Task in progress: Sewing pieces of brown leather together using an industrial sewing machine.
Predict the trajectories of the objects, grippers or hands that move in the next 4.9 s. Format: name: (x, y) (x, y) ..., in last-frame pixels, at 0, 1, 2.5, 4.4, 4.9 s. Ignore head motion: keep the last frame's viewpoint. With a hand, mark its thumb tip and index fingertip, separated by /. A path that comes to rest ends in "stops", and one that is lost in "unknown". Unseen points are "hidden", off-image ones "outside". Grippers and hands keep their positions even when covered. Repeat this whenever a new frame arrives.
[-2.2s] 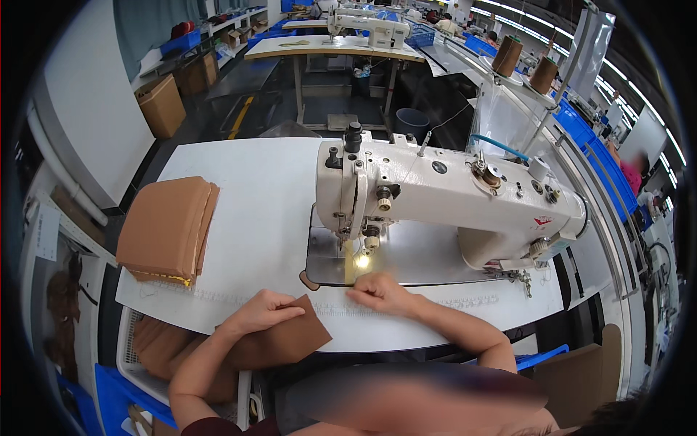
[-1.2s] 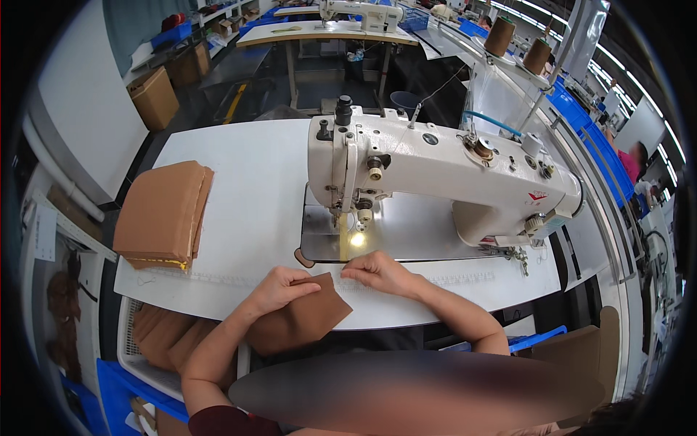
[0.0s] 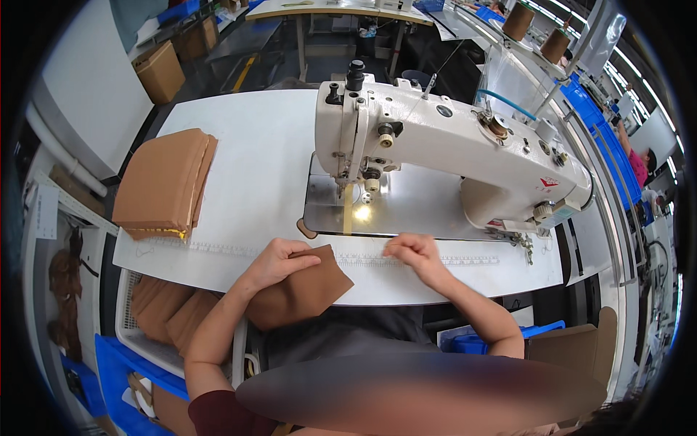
brown leather piece: (303, 290) (320, 280) (299, 234) (288, 221) (287, 211)
left hand: (316, 259)/(316, 263) (333, 244)/(328, 254) (329, 212)/(322, 205) (331, 228)/(337, 209) (338, 219)/(341, 200)
right hand: (392, 248)/(385, 254) (395, 230)/(390, 220) (352, 258)/(341, 238) (368, 227)/(369, 197) (368, 208)/(369, 189)

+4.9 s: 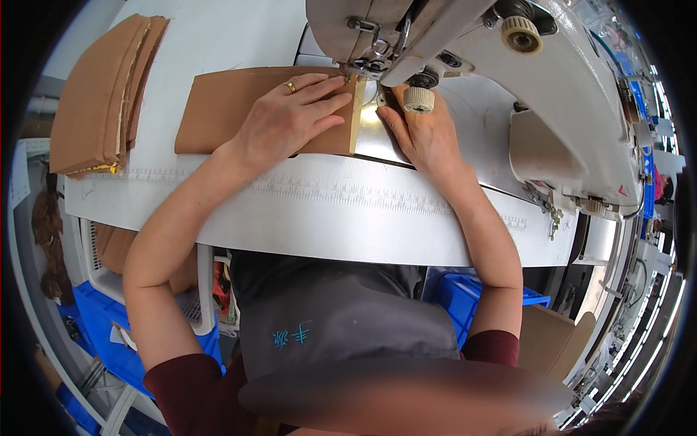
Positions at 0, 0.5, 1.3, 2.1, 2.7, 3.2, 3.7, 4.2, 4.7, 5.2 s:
brown leather piece: (257, 109) (257, 107) (257, 102) (257, 102) (257, 99) (257, 75) (257, 43) (262, 53) (261, 170) (272, 146)
left hand: (336, 123)/(345, 95) (334, 117)/(348, 91) (336, 119)/(350, 89) (334, 119)/(348, 91) (324, 133)/(333, 107) (323, 110)/(333, 81) (332, 72)/(334, 53) (286, 59)/(288, 38) (262, 164)/(255, 121) (286, 132)/(298, 110)
right hand: (384, 113)/(391, 86) (382, 113)/(388, 91) (382, 110)/(389, 90) (436, 70)/(443, 69) (370, 145)/(362, 125) (370, 132)/(351, 118) (390, 108)/(376, 89) (400, 119)/(397, 100) (404, 114)/(401, 95) (411, 116)/(410, 98)

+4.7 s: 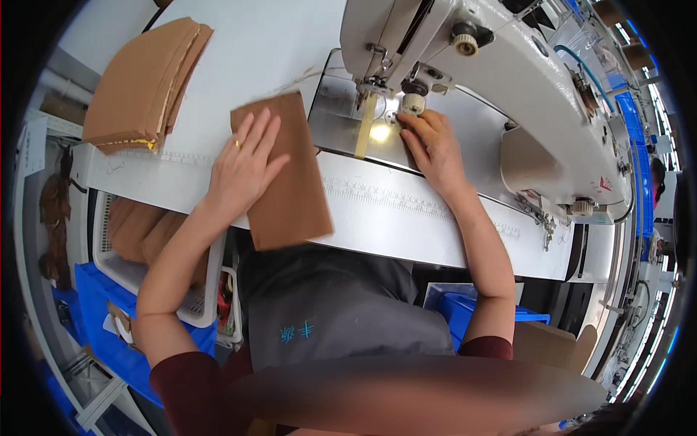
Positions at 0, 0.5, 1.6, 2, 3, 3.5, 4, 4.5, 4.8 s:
brown leather piece: (283, 172) (296, 150) (281, 138) (280, 138) (285, 123) (288, 104) (289, 82) stops
left hand: (284, 168)/(283, 129) (309, 140)/(320, 123) (327, 133)/(333, 115) (328, 133)/(340, 112) (343, 124)/(357, 105) (346, 106)/(353, 95) (349, 84)/(348, 82) (352, 81)/(353, 77) (351, 86)/(357, 82)
right hand: (407, 134)/(405, 118) (413, 136)/(412, 121) (352, 204)/(337, 184) (357, 200)/(344, 179) (382, 134)/(371, 114) (369, 160)/(355, 145) (379, 139)/(373, 126) (379, 132)/(368, 113) (381, 134)/(369, 112)

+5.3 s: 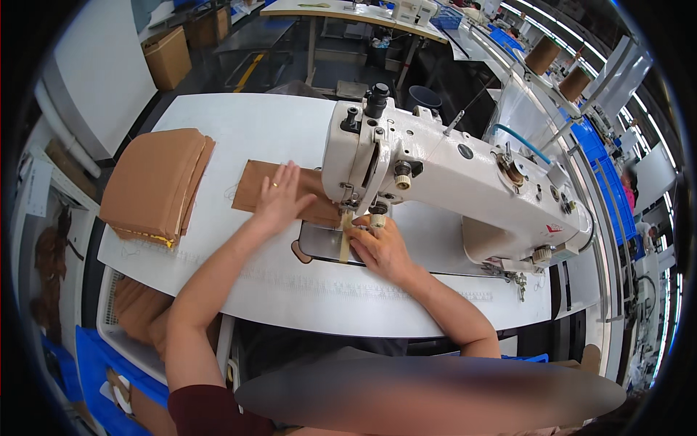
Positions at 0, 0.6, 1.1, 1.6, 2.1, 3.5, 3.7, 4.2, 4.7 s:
brown leather piece: (288, 194) (271, 280) (278, 292) (302, 297) (302, 298) (320, 328) (320, 322) (323, 325) (316, 328)
metal thread snips: (498, 271) (498, 271) (480, 274) (318, 252) (308, 273) (423, 230) (385, 272) (353, 284) (461, 254)
left hand: (311, 199)/(292, 167) (296, 312)/(303, 303) (282, 295)/(281, 281) (309, 312)/(309, 307) (307, 313)/(304, 305) (317, 318)/(312, 317) (315, 316)/(310, 315) (315, 317)/(298, 320) (283, 333)/(285, 324)
right hand: (354, 242)/(349, 231) (439, 280)/(440, 268) (487, 284)/(490, 275) (315, 244)/(315, 245) (301, 292)/(304, 284) (410, 237)/(413, 231) (376, 279)/(380, 257) (361, 284)/(364, 275) (376, 345)/(370, 303)

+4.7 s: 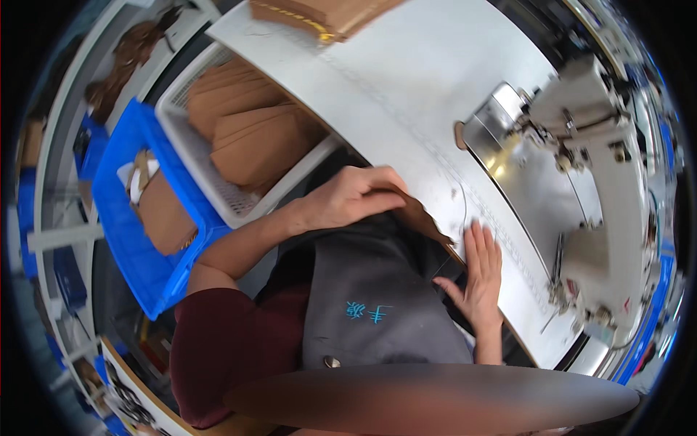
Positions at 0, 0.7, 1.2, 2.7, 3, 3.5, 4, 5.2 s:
brown leather piece: (414, 216) (248, 146) (259, 148) stops
metal thread snips: (559, 257) (559, 257) (559, 257) (529, 198) (527, 186) (535, 163) (514, 173) (552, 280)
left hand: (395, 196)/(400, 189) (214, 154)/(210, 154) (401, 180)/(417, 140) (284, 315)/(318, 333) (278, 328)/(317, 351) (288, 362)/(332, 374) (305, 368)/(353, 380) (385, 392)/(410, 386)
right hand: (447, 274)/(477, 231) (496, 333)/(499, 332) (638, 334)/(633, 329) (517, 205)/(530, 198) (521, 188)/(530, 189) (526, 164)/(532, 166) (491, 175)/(493, 168) (543, 289)/(551, 279)

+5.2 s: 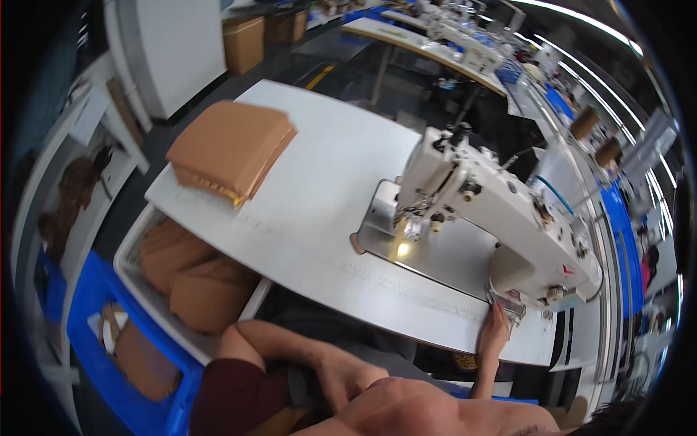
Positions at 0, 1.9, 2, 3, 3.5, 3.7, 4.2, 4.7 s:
brown leather piece: (229, 144) (327, 252) (337, 262) (354, 244) (348, 248) (346, 247) (331, 260) (330, 257)
metal thread snips: (492, 302) (509, 316) stops
left hand: (359, 425)/(379, 419) (336, 297)/(343, 273) (350, 327)/(363, 295) (369, 228)/(361, 224) (363, 229)/(353, 224) (360, 226)/(350, 222) (318, 305)/(317, 291) (188, 129)/(192, 140)
right hand: (491, 312)/(493, 301) (404, 320)/(401, 301) (385, 327)/(379, 305) (393, 290)/(390, 279) (406, 283)/(401, 268) (414, 275)/(410, 261) (386, 295)/(382, 269) (369, 265)/(369, 241)

